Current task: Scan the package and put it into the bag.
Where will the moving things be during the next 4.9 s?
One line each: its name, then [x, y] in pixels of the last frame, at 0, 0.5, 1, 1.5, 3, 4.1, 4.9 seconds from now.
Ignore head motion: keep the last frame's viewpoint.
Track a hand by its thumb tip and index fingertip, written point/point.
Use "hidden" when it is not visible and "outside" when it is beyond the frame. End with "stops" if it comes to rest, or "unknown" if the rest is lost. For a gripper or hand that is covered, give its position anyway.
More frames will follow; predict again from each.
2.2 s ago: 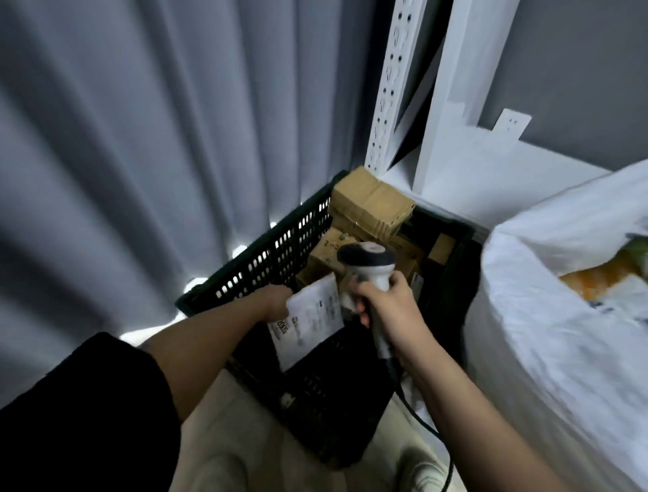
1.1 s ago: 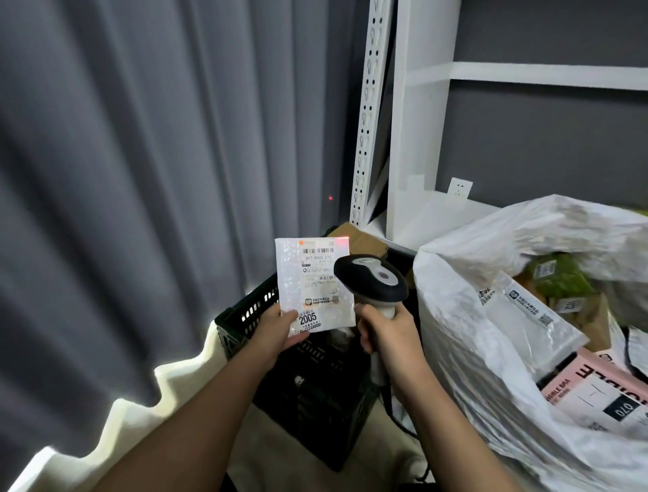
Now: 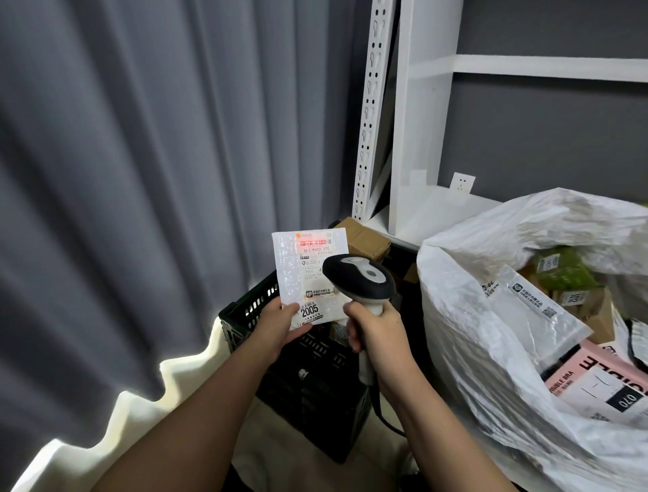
handheld barcode scanner: [366, 301] [364, 303] [374, 309] [375, 311] outside [370, 278] [374, 271]
white padded mailer marked 2005: [312, 276] [309, 276] [308, 279] [312, 279] outside hidden hidden
cardboard box marked 2-2 with torn label: [330, 285] [330, 285] [330, 285] [330, 285] [330, 285] [330, 285] [318, 278]
left hand: [299, 304]/[302, 297] [297, 305]/[300, 296] [295, 307]/[297, 300] [298, 308]/[300, 299] outside [331, 301]/[312, 276] [321, 275]/[292, 278]
right hand: [345, 305]/[350, 311] [344, 308]/[350, 313] [353, 314]/[356, 315] [353, 314]/[360, 317] outside [355, 276]/[364, 277] [357, 277]/[363, 278]

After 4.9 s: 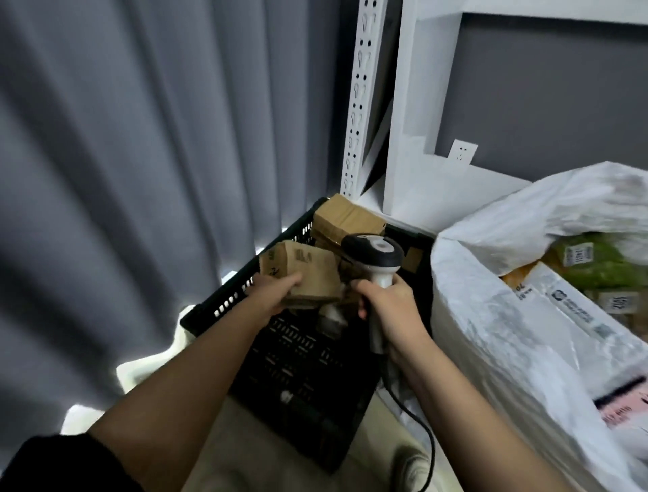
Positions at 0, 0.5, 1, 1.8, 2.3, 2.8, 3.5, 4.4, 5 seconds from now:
handheld barcode scanner: [377, 275] [423, 333] [401, 329] [412, 312] [401, 316] [367, 373] [373, 378] [354, 364] [351, 361]
cardboard box marked 2-2 with torn label: [302, 273] [318, 290] [318, 293] [320, 297] [267, 276] [213, 271] [217, 273] [231, 274] [230, 277]
left hand: [306, 273]/[270, 274] [310, 364]/[242, 288] [272, 325]/[280, 298] [334, 347]/[246, 263] [267, 322]/[257, 298] [247, 312]/[192, 295] [249, 308]/[199, 291] [261, 315]/[214, 286] [260, 316]/[214, 284]
right hand: [354, 284]/[362, 284] [376, 307]/[398, 277] [370, 296]/[377, 270] [356, 306]/[384, 262] [362, 309]/[370, 302] [325, 374]/[345, 407] [343, 394]/[355, 403] [322, 373]/[338, 391] [326, 371]/[336, 386]

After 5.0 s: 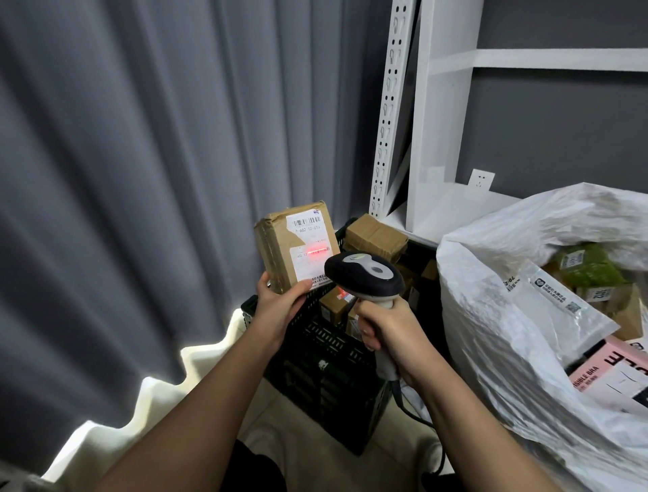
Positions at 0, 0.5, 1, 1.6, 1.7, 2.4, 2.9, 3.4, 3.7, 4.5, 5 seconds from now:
handheld barcode scanner: [372, 300] [379, 304] [384, 308] [498, 304] [557, 306] outside [576, 258] [393, 268] [415, 266] [398, 272] [400, 276]
cardboard box marked 2-2 with torn label: [297, 249] [292, 249] [295, 248] [350, 222] [395, 201] outside outside stops
cardboard box with white label and small side sticker: hidden hidden hidden hidden hidden hidden hidden hidden [381, 282] [361, 294] [311, 246]
left hand: [310, 284]/[277, 266] [308, 283]/[275, 270] [312, 282]/[278, 270] [370, 256]/[328, 242] [419, 237]/[368, 219] outside [426, 218]/[429, 224] [364, 311]/[352, 278] [389, 310]/[401, 272] [366, 312]/[356, 267] [321, 283]/[261, 248]
right hand: [355, 308]/[362, 313] [359, 312]/[368, 321] [366, 316]/[376, 321] [465, 303]/[474, 308] [520, 302]/[535, 303] outside [535, 255]/[549, 253] [379, 266]/[390, 267] [403, 267]/[404, 271] [381, 274]/[387, 275] [369, 258]/[382, 247]

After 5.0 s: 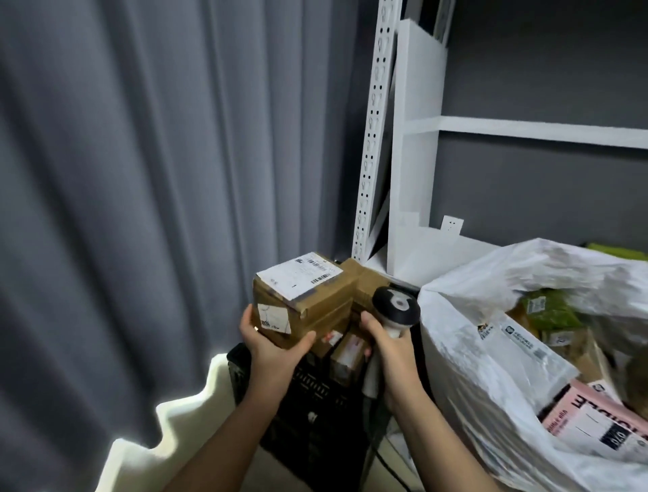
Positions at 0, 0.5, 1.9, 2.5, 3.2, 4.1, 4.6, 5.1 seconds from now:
handheld barcode scanner: [388, 329] [397, 321] [377, 341] [386, 341] outside [547, 302] [373, 299] [383, 290]
cardboard box with white label and small side sticker: [304, 299] [340, 298] [308, 296] [311, 294] [565, 278] [602, 340] stops
cardboard box marked 5-3: [367, 281] [367, 281] [367, 281] [367, 281] [367, 281] [367, 281] [367, 281] [353, 279]
left hand: [314, 335]/[256, 301] [359, 359]/[305, 303] [324, 330]/[304, 318] [326, 326]/[306, 320] [631, 288]/[551, 256] [396, 256]/[400, 266] [338, 305]/[317, 297] [357, 279]/[344, 300]
right hand: [359, 312]/[371, 300] [375, 301]/[376, 293] [357, 344]/[370, 356] [363, 343]/[372, 350] outside [525, 294]/[530, 295] [362, 296]/[369, 297] [373, 288]/[379, 290]

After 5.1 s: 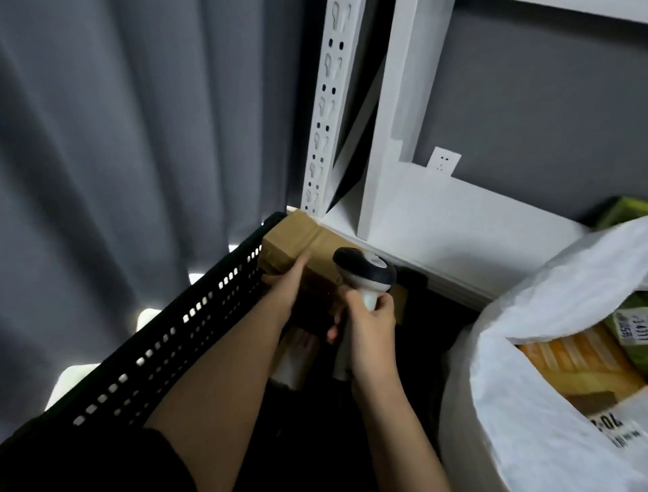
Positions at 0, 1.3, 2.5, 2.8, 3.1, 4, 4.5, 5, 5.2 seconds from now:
cardboard box marked 5-3: [302, 249] hidden hidden outside [122, 475] [174, 397] [159, 378] [195, 351] [525, 240]

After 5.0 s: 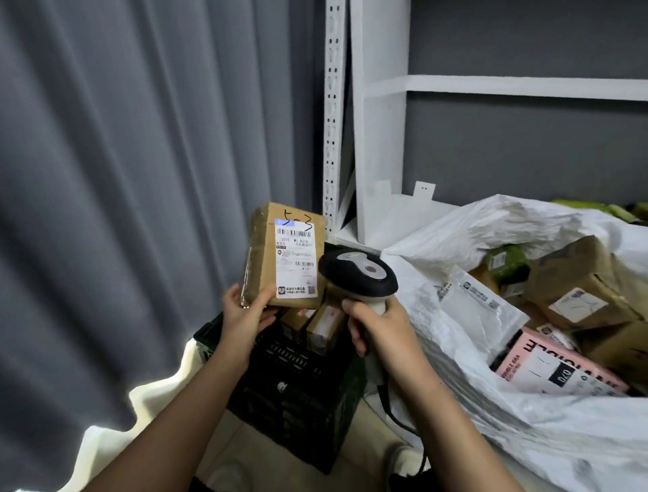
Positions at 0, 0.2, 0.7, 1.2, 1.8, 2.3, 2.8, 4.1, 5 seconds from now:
handheld barcode scanner: [364, 300] [453, 286] outside [554, 265] [329, 262] [342, 259] [341, 259] [343, 297] [330, 302]
cardboard box marked 5-3: [285, 256] [342, 203] [501, 244] [474, 260] stops
cardboard box marked 3-1: [318, 273] [318, 273] [318, 273] [318, 273] [318, 273] [319, 262] [308, 265] [284, 322] [275, 279]
left hand: [273, 284]/[246, 280] [339, 236]/[295, 219] [543, 223]/[477, 222] [419, 200]/[415, 213] [302, 284]/[283, 266] [330, 276]/[314, 249] [314, 273]/[286, 255] [272, 299]/[253, 253] [260, 299]/[266, 298]
right hand: [344, 301]/[353, 308] [423, 282]/[432, 287] [642, 268]/outside [521, 260]/[537, 264] [314, 258]/[321, 260] [332, 258]/[337, 260] [330, 260]/[336, 262] [309, 310]/[324, 295] [295, 286]/[313, 285]

